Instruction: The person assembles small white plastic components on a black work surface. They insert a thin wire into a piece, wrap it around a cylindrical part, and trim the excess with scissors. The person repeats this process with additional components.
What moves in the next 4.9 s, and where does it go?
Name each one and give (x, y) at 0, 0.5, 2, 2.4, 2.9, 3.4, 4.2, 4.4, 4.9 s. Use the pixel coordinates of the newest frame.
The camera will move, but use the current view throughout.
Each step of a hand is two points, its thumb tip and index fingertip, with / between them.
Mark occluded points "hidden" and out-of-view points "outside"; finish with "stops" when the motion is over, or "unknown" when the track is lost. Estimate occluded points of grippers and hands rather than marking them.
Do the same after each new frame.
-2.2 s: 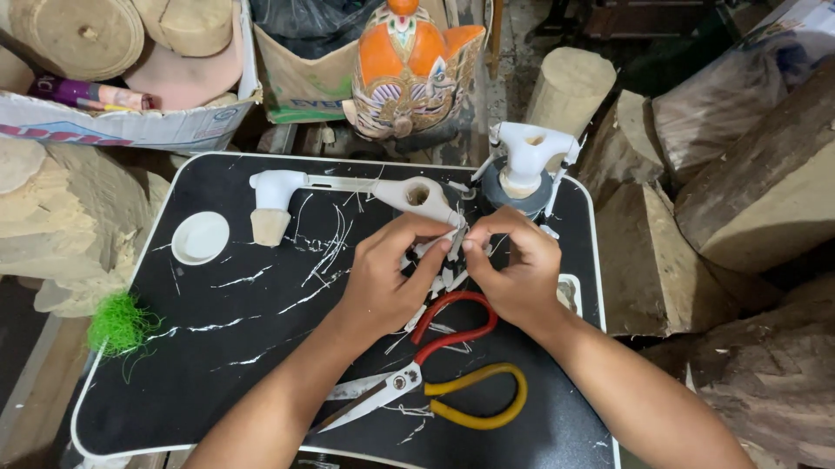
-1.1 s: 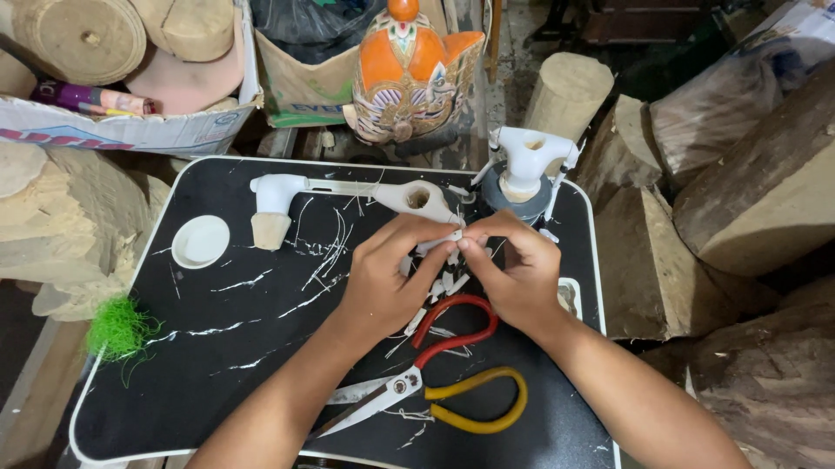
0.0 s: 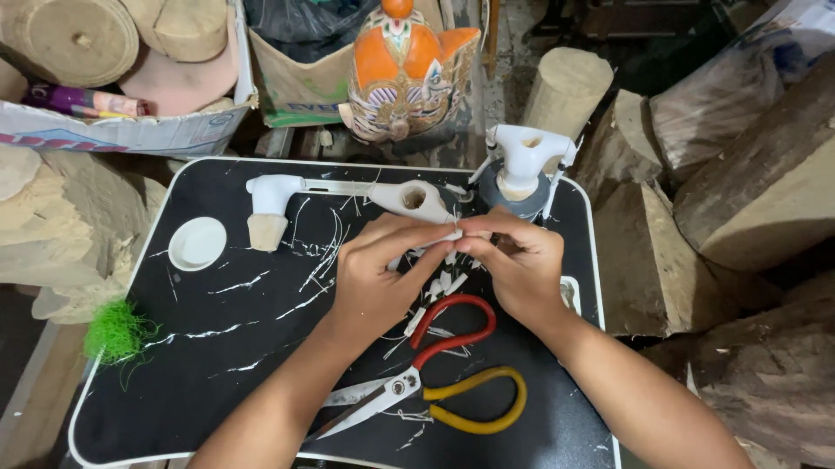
small white jointed plastic piece: (445, 238) (441, 239) (435, 253) stops
left hand: (442, 235)/(447, 222) (449, 235)/(452, 225) (425, 234)/(427, 233) stops
right hand: (458, 243)/(463, 226) (449, 243)/(454, 229) (443, 249)/(447, 242) stops

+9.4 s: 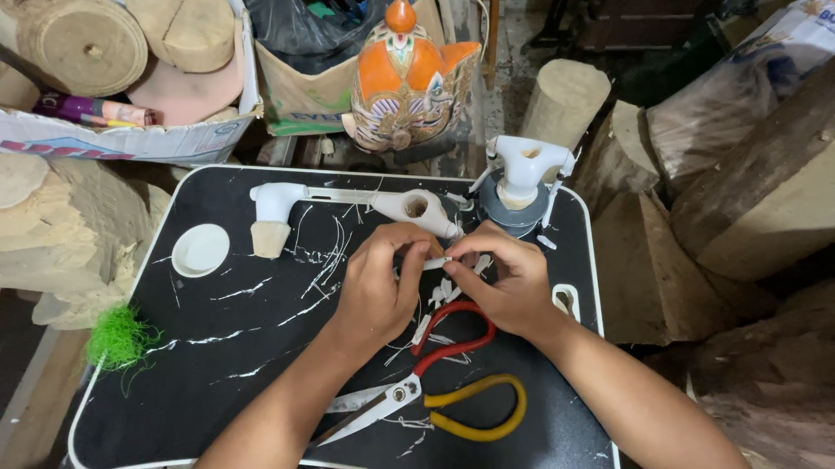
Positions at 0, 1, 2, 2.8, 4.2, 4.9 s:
left hand: (425, 240)/(427, 240) (423, 240)/(424, 242) (376, 224)/(382, 222) (427, 267)/(417, 285) (430, 269)/(417, 289) (430, 267)/(409, 289)
right hand: (442, 263)/(447, 254) (443, 263)/(449, 254) (447, 259)/(451, 251) (433, 272)/(445, 263) (436, 275)/(443, 271) (437, 281)/(449, 272)

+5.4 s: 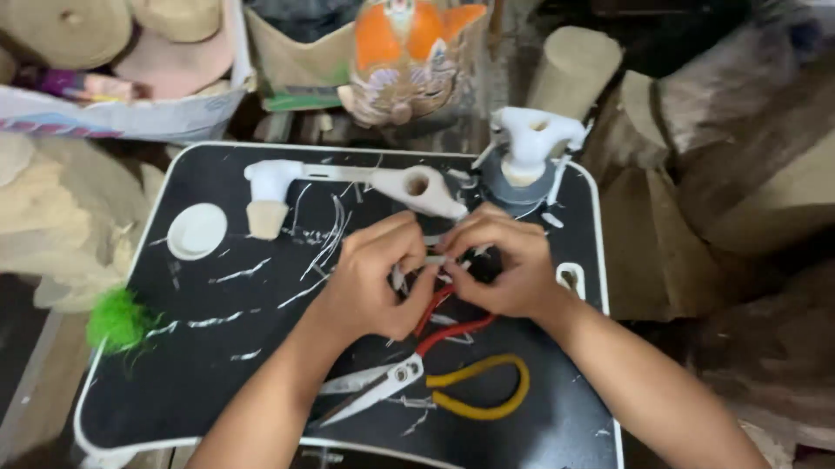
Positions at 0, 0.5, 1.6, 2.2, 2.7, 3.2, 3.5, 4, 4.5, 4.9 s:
small white jointed plastic piece: (436, 262) (443, 272) (437, 266) (442, 259) (441, 261) (441, 275) (435, 279) (442, 273) (461, 248) (454, 260)
left hand: (438, 264)/(403, 279) (434, 263)/(400, 281) (424, 260)/(399, 283) (435, 249)/(425, 268) (438, 253)/(436, 247) (460, 245)/(469, 231) (458, 244)/(462, 243) (454, 247)/(456, 242) (454, 244)/(455, 238) (457, 241)/(452, 221)
right hand: (438, 267)/(451, 261) (440, 272)/(453, 268) (438, 265)/(445, 262) (447, 254)/(446, 254) (447, 248)/(444, 248) (463, 239)/(452, 247) (466, 239)/(450, 250) (514, 214)/(495, 221) (604, 200)/(591, 198) (505, 263)/(506, 273)

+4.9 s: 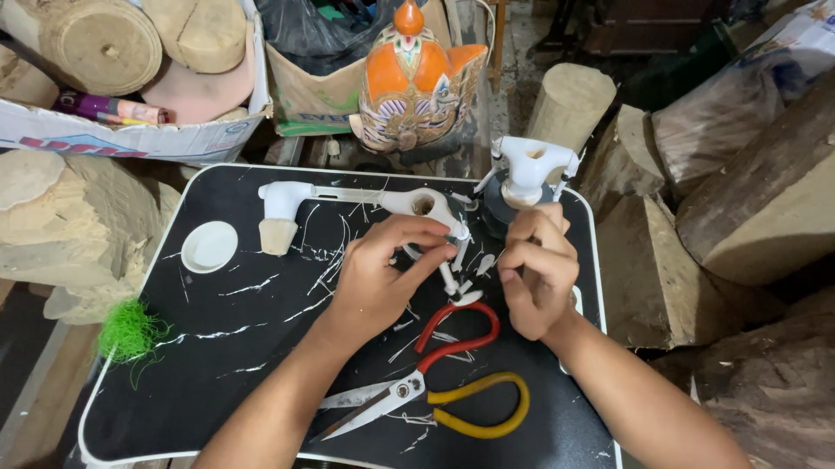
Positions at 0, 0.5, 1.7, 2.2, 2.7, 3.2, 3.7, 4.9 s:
left hand: (455, 249)/(451, 229) (458, 255)/(446, 235) (458, 260)/(454, 247) (439, 261)/(452, 241) (454, 261)/(457, 245) (452, 258)/(456, 253) (447, 258)/(455, 252) (445, 266)/(444, 259)
right hand: (502, 270)/(503, 279) (465, 262)/(453, 246) (475, 244)/(463, 246) (486, 240)/(472, 243) (481, 241)/(468, 244) (482, 242)/(469, 245) (485, 237)/(475, 242) (450, 265)/(451, 271)

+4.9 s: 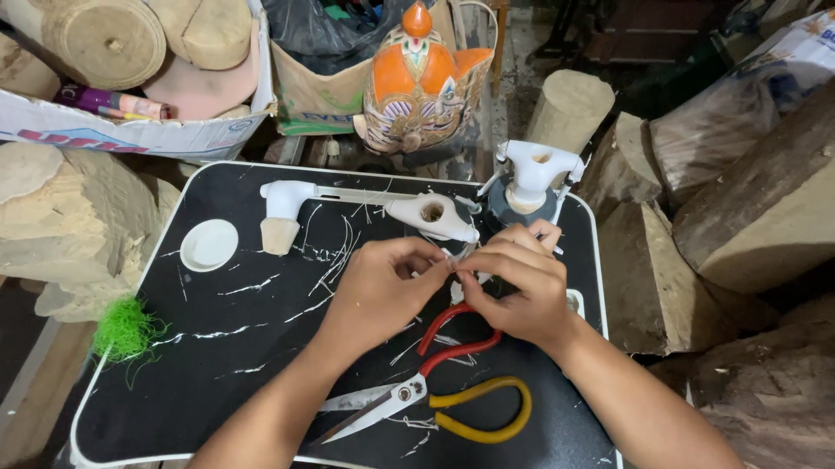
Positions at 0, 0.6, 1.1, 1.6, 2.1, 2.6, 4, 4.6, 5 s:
left hand: (449, 267)/(447, 260) (434, 261)/(438, 256) (442, 258)/(443, 252) (439, 258)/(441, 255) (431, 261)/(433, 260) (434, 261)/(436, 260) (439, 265)/(442, 260) (440, 260)/(439, 258) (438, 258)/(439, 254)
right hand: (455, 266)/(456, 272) (452, 255)/(449, 255) (456, 254)/(451, 246) (455, 258)/(454, 253) (440, 274)/(447, 262) (444, 272)/(446, 269) (450, 264)/(447, 257) stops

